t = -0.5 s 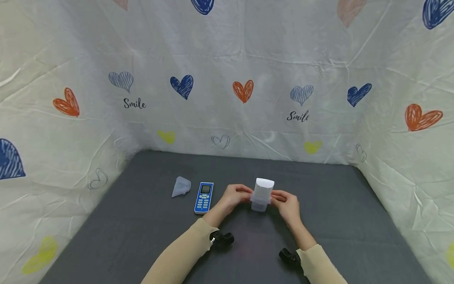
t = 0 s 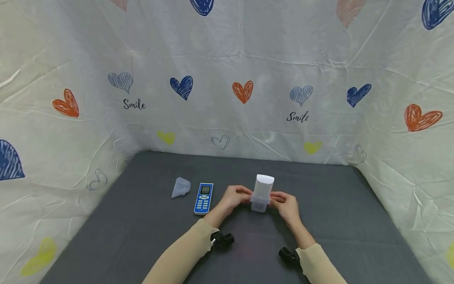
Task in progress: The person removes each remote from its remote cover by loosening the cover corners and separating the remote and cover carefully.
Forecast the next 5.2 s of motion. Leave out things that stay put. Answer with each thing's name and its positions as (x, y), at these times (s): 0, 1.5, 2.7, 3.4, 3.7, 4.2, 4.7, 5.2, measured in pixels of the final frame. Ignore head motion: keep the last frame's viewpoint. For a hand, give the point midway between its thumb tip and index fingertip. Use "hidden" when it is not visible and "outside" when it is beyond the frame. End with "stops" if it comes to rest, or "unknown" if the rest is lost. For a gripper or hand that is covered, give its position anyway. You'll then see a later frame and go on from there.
right hand: (255, 195) (254, 200) (253, 198) (255, 187) (252, 182) (253, 178) (257, 176) (264, 175)

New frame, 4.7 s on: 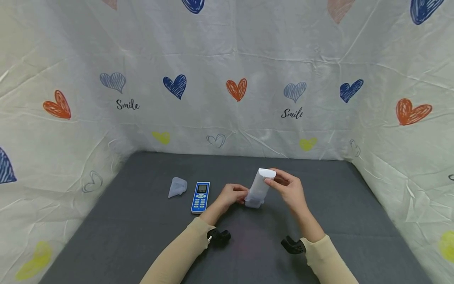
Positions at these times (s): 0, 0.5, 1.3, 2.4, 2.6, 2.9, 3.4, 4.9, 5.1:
white remote control: (260, 188) (260, 184) (262, 187) (264, 187) (264, 187) (264, 187) (265, 186) (270, 184) (270, 184)
right hand: (253, 174) (260, 173) (262, 176) (264, 174) (264, 174) (265, 174) (266, 175) (272, 172) unknown

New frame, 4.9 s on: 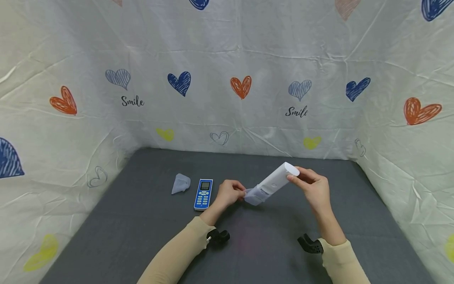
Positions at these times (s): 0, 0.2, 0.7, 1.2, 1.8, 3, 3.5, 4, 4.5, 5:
white remote control: (273, 183) (273, 183) (274, 183) (275, 183) (276, 184) (275, 192) (269, 201) (268, 205) stops
translucent rectangular remote cover: (256, 196) (256, 196) (256, 196) (253, 193) (252, 188) (248, 182) (247, 178) stops
left hand: (232, 190) (232, 191) (232, 191) (229, 187) (229, 182) (226, 175) (224, 169) (224, 167) stops

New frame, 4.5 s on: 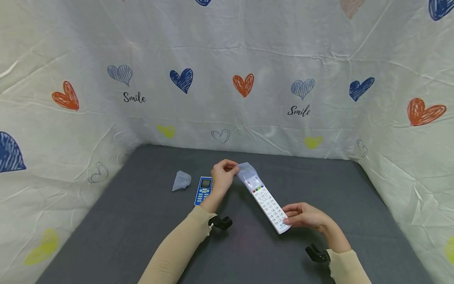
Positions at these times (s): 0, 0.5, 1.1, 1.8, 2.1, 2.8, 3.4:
white remote control: (268, 204) (269, 205) (270, 206) (271, 207) (271, 207) (281, 194) hidden
right hand: (266, 214) (267, 214) (269, 215) (271, 215) (271, 216) (276, 206) unknown

